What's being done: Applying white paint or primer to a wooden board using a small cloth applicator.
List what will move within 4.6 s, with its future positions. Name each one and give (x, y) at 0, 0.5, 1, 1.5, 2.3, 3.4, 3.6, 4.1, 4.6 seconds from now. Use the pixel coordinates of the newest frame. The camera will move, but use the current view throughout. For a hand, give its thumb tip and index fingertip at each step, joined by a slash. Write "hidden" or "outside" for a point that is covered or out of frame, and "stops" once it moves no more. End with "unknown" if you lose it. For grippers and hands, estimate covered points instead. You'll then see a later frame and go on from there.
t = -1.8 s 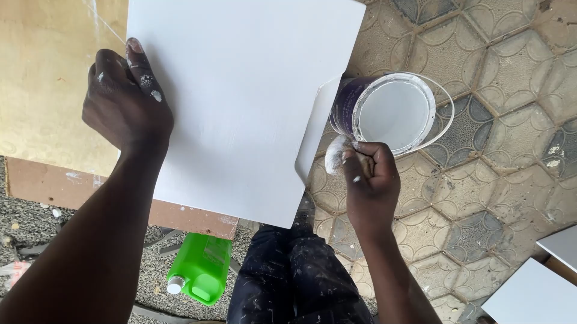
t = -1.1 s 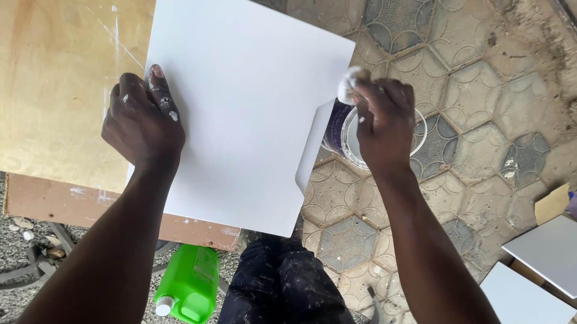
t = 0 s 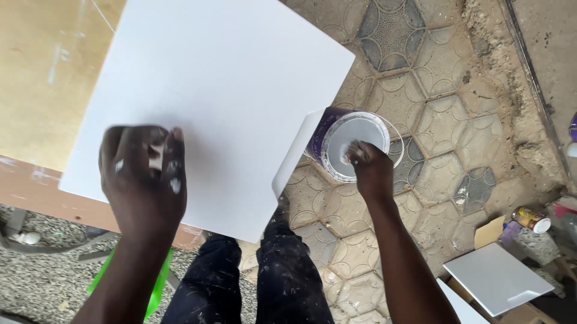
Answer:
small paint-soaked cloth applicator: (352, 152) (343, 131) (345, 143) (343, 131) (340, 159) (341, 182) (296, 185) (256, 190) (291, 122)
left hand: (173, 130)/(166, 144) (302, 238)/(298, 221) (287, 238)/(290, 232) (309, 251)/(306, 235) (302, 248)/(302, 235) (88, 163)/(122, 217) (86, 164)/(132, 208) (57, 171)/(129, 203) (57, 169)/(132, 210)
right hand: (350, 154)/(354, 141) (339, 132)/(340, 132) (353, 137)/(351, 139) (344, 134)/(337, 138) (345, 147)/(344, 147) (354, 176)/(339, 167) (298, 194)/(304, 173) (261, 199)/(252, 193) (297, 124)/(296, 116)

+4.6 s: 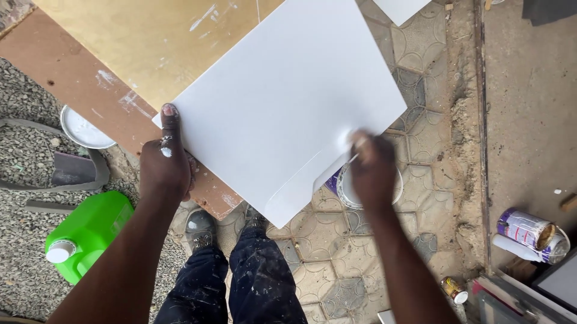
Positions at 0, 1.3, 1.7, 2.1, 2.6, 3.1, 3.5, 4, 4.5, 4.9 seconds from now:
small paint-soaked cloth applicator: (350, 140) (309, 172) (397, 87) (262, 205) (331, 125) (393, 67) (216, 223) (360, 208) (355, 180) (359, 181)
left hand: (166, 105)/(196, 166) (207, 122)/(194, 167) (212, 122)/(188, 173) (213, 125)/(179, 169) (203, 122)/(190, 161) (213, 126)/(181, 167) (210, 120)/(194, 179) (197, 158)/(202, 212) (336, 264)/(332, 251) (332, 259)/(323, 244)
right hand: (356, 144)/(355, 138) (308, 173)/(312, 169) (393, 88)/(399, 79) (263, 220)/(260, 203) (329, 119)/(336, 122) (394, 65)/(400, 57) (219, 231)/(215, 219) (366, 211)/(372, 206) (356, 179)/(357, 172) (363, 185)/(368, 175)

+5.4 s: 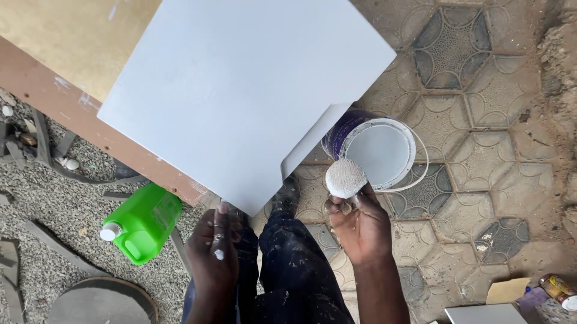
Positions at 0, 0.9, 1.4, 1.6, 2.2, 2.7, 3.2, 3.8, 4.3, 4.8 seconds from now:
small paint-soaked cloth applicator: (345, 179) (349, 121) (319, 148) (288, 171) (294, 204) (309, 181) (334, 118) (288, 179) (304, 175) (321, 139)
left hand: (222, 209)/(241, 226) (177, 178)/(192, 196) (181, 179)/(202, 194) (194, 181)/(212, 201) (196, 179)/(218, 196) (196, 182)/(217, 202) (200, 183)/(212, 200) (200, 183)/(211, 202) stops
right hand: (353, 194)/(354, 173) (351, 138)/(355, 136) (332, 147)/(331, 141) (298, 168)/(298, 159) (296, 193)/(297, 197) (319, 183)/(318, 171) (343, 128)/(339, 117) (298, 172)/(288, 165) (298, 185)/(310, 173) (318, 137)/(327, 137)

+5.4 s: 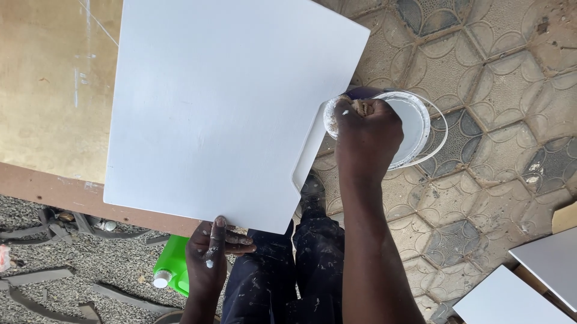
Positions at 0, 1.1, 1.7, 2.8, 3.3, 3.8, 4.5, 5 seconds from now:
small paint-soaked cloth applicator: (337, 114) (273, 257) (380, 128) (370, 144) (363, 178) (298, 155) (297, 91) (380, 133)
left hand: (220, 221)/(235, 235) (218, 220)/(235, 230) (299, 251)/(312, 269) (308, 251)/(317, 244) (120, 196)/(177, 228) (108, 187)/(171, 213) (97, 189)/(160, 232) (311, 255)/(315, 277)
right hand: (348, 106)/(348, 118) (278, 262)/(278, 260) (380, 128)/(382, 117) (366, 133)/(368, 135) (381, 169)/(372, 151) (300, 158)/(294, 144) (287, 84)/(306, 75) (380, 131)/(383, 120)

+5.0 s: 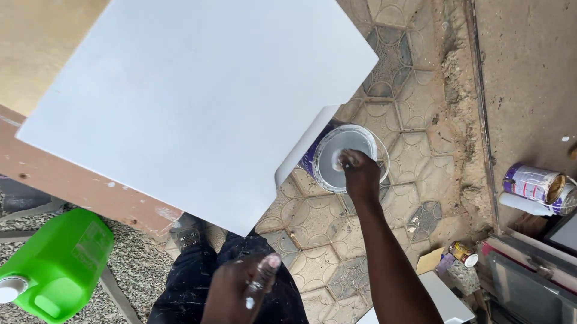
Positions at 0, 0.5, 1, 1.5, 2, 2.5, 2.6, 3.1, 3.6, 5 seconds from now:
small paint-soaked cloth applicator: (340, 160) (334, 143) (335, 159) (340, 170) (289, 148) (331, 81) (276, 150) (419, 14) (216, 238) (273, 126)
left hand: (276, 261)/(270, 288) (291, 247)/(275, 266) (278, 249)/(276, 256) (251, 257)/(246, 269) (10, 130)/(105, 198) (49, 124)/(106, 198) (65, 122)/(112, 189) (77, 117)/(82, 208) (77, 116)/(86, 199) (85, 121)/(81, 195)
right hand: (342, 158)/(344, 151) (330, 143)/(329, 142) (342, 154)/(340, 153) (350, 160)/(340, 152) (289, 162)/(295, 147) (335, 80)/(333, 71) (278, 155)/(275, 149) (421, 8)/outside (222, 260)/(212, 242) (271, 128)/(279, 118)

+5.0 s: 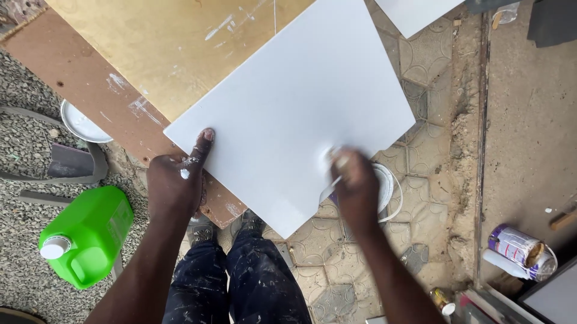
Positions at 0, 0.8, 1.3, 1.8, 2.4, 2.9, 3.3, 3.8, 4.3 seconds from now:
small paint-soaked cloth applicator: (333, 160) (426, 96) (300, 39) (241, 154) (358, 221) (340, 219) (348, 222) (359, 224) (364, 203)
left hand: (212, 132)/(195, 185) (183, 133)/(205, 199) (180, 129)/(205, 182) (175, 131)/(205, 185) (224, 210)/(238, 253) (309, 284)/(315, 271) (314, 276)/(315, 268) (308, 228)/(310, 224) (323, 201)/(327, 199)
right hand: (333, 161)/(338, 155) (430, 103)/(442, 98) (302, 50)/(294, 14) (264, 166)/(240, 136) (368, 221)/(362, 213) (348, 228)/(346, 214) (358, 233)/(352, 215) (370, 235)/(359, 210) (367, 211)/(374, 201)

